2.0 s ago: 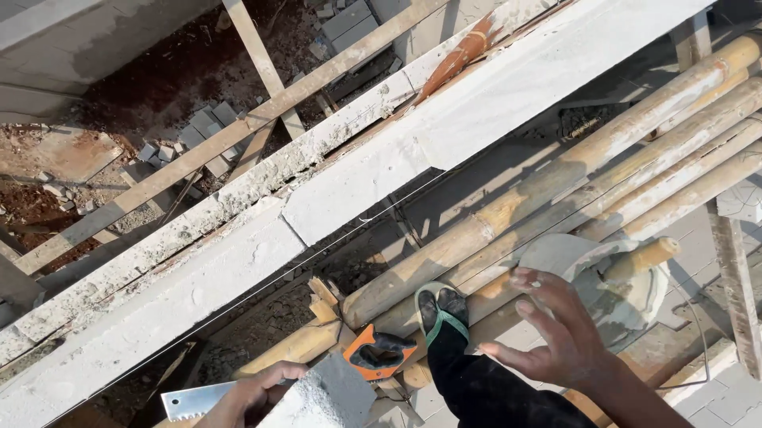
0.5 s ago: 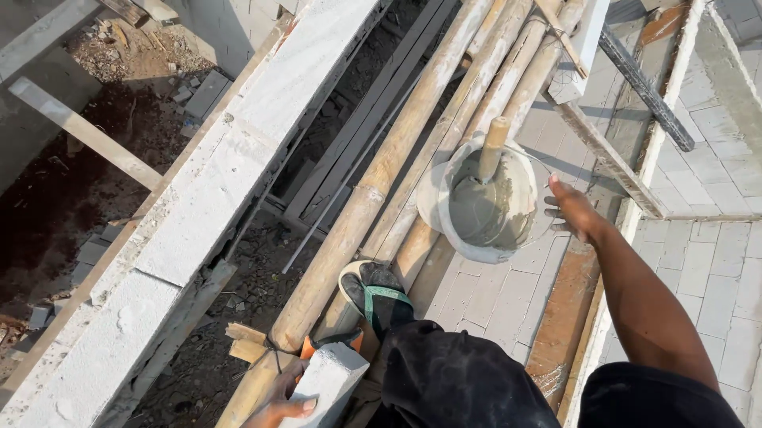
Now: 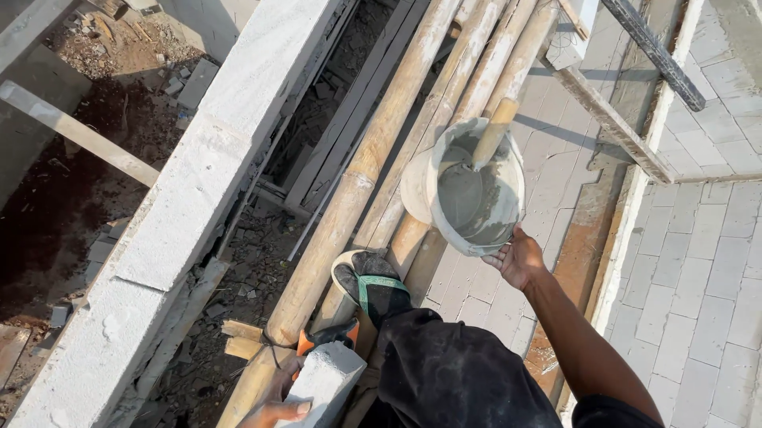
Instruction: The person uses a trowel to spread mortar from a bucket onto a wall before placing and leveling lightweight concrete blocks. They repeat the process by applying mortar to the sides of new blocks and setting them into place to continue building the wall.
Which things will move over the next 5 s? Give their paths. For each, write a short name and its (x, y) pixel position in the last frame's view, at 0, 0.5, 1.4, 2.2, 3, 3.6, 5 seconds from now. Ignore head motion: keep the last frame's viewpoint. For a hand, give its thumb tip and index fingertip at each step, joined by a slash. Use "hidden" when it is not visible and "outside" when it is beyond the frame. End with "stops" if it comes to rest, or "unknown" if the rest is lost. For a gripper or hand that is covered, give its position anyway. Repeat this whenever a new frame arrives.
white lightweight concrete block: (319, 390) (320, 390) (327, 375) (321, 378) (315, 383) outside outside
trowel with wooden handle: (482, 155) (482, 155) (488, 197) (486, 209) (499, 238) (524, 232) (153, 301)
mortar bucket: (470, 188) (451, 197) stops
left hand: (306, 407)/(318, 370) (306, 392)/(307, 362) (331, 408)/(314, 371) (324, 391)/(302, 366) (317, 381)/(295, 367) (321, 389)/(304, 371) (339, 412)/(315, 383)
right hand: (521, 225)/(494, 229) (527, 199)/(528, 200) (518, 217)/(518, 205) (491, 226)/(499, 210) (506, 264)/(506, 261) (551, 238)/(530, 248) (204, 289)/(152, 294)

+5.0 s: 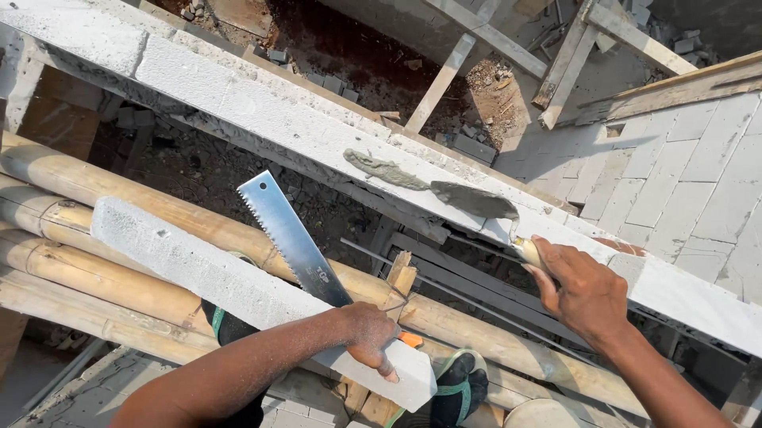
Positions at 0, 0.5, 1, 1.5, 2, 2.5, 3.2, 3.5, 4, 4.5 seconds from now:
white lightweight concrete block: (256, 300) (254, 300) (257, 294) (255, 299) (263, 303) (271, 306) (277, 293) (364, 346) (342, 335) (320, 327)
trowel with wooden handle: (506, 226) (605, 267) (611, 272) (476, 201) (397, 160) (325, 146) outside outside outside (710, 310)
left hand: (387, 387)/(381, 343) (391, 385)/(385, 339) (397, 378)/(385, 335) (393, 384)/(384, 342) (391, 386)/(391, 339) (391, 388)/(387, 346) (401, 375)/(393, 333) (398, 368)/(387, 327) (404, 369)/(391, 332) (398, 370)/(384, 332)
right hand: (534, 271)/(537, 237) (623, 310)/(633, 279) (629, 321)/(641, 294) (504, 249)/(502, 216) (428, 209)/(419, 170) (367, 189)/(334, 158) outside outside outside (721, 366)/(746, 346)

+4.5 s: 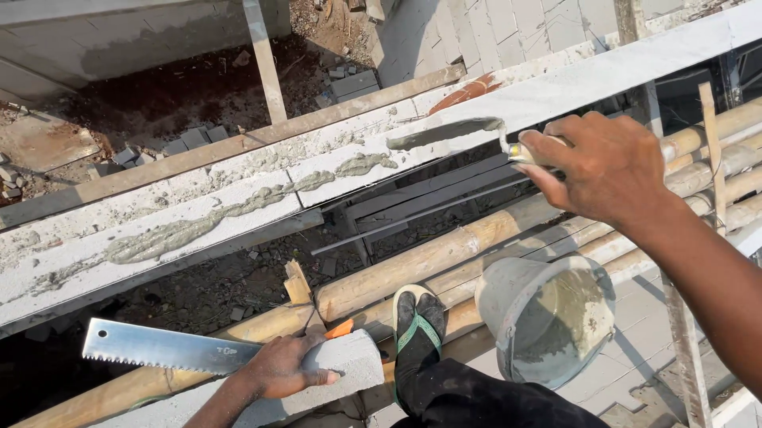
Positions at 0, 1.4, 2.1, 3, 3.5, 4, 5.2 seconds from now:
white lightweight concrete block: (244, 402) (314, 379) (324, 368) (270, 412) outside outside outside
hand saw with orange handle: (214, 354) (214, 354) (214, 354) (214, 354) (214, 354) (214, 354) (282, 399)
trowel with wooden handle: (491, 134) hidden (607, 371) (481, 103) (558, 260) (604, 355) hidden
left hand: (335, 375)/(320, 345) (332, 374)/(315, 350) (331, 354)/(312, 339) (341, 369)/(315, 346) (342, 361)/(308, 335) (338, 365)/(302, 382) (172, 376)/(177, 422)

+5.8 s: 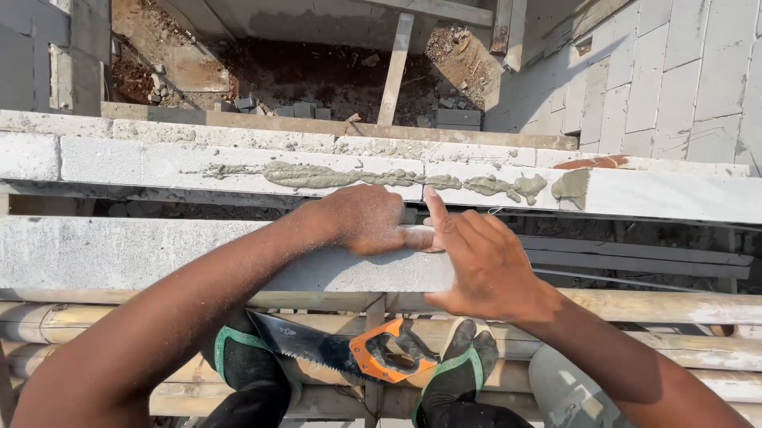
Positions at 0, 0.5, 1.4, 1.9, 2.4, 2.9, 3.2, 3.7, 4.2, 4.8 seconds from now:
white lightweight concrete block: (202, 256) (373, 158) (378, 173) (369, 179) (373, 181) (377, 181) (373, 179) (375, 181) (359, 177) (380, 182)
left hand: (437, 248)/(376, 239) (176, 101)/(132, 79) (244, 162)/(215, 161) (232, 163)/(202, 165) (232, 162)/(197, 154) (242, 162)/(213, 160) (244, 163)/(213, 161) (248, 169)/(214, 165) (248, 167)/(210, 159) (254, 170)/(216, 163)
right hand: (431, 305)/(428, 195) (530, 206)/(539, 146) (528, 228)/(527, 154) (545, 235)/(529, 154) (553, 205)/(524, 160) (522, 213)/(527, 165) (520, 213)/(530, 163) (521, 216)/(531, 167) (475, 201)/(483, 140) (315, 216)/(295, 163)

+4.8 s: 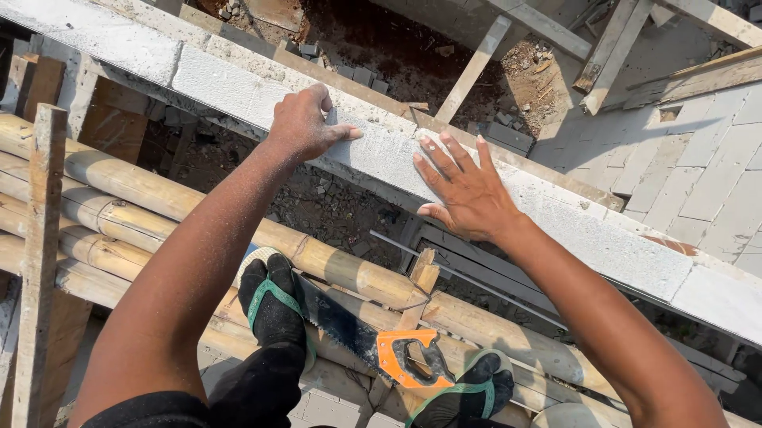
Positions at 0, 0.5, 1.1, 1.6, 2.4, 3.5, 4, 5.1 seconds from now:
white lightweight concrete block: (482, 196) (505, 200) (493, 193) (493, 193) (493, 193) (491, 203) (494, 201) (677, 304)
left hand: (361, 139)/(326, 118) (360, 139)/(325, 116) (417, 141)/(401, 107) (610, 239)/(590, 212) (593, 236)/(574, 205) (594, 236)/(567, 208) (593, 241)/(570, 210) unknown
right hand: (418, 210)/(415, 151) (387, 216)/(385, 150) outside/(739, 418) outside (761, 186)/(721, 189) (602, 178)/(596, 164) (613, 189)/(603, 176) outside

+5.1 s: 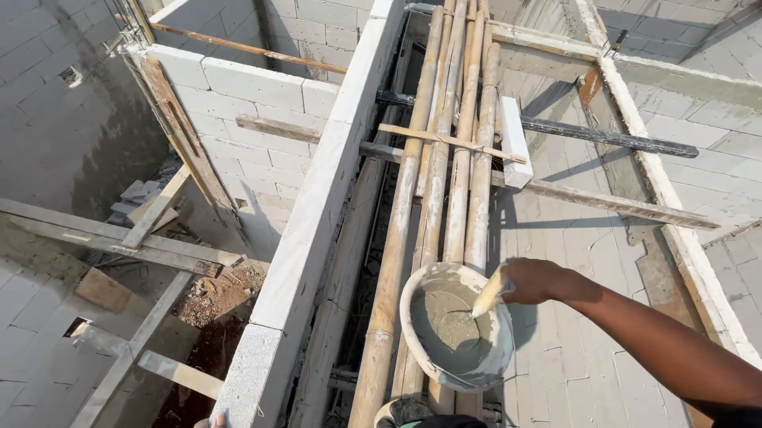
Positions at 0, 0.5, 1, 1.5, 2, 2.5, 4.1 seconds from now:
trowel with wooden handle: (480, 306) (471, 325) (515, 311) (510, 302) (503, 303) (523, 291) (456, 249)
mortar bucket: (457, 326) (457, 326) (457, 326) (448, 328) (443, 329) (447, 317) (451, 309)
right hand: (501, 301)/(500, 273) (491, 339)/(480, 303) (554, 321)/(543, 295) (548, 322)/(549, 302) (541, 327)/(543, 307) (547, 315)/(546, 301) (480, 263)/(473, 252)

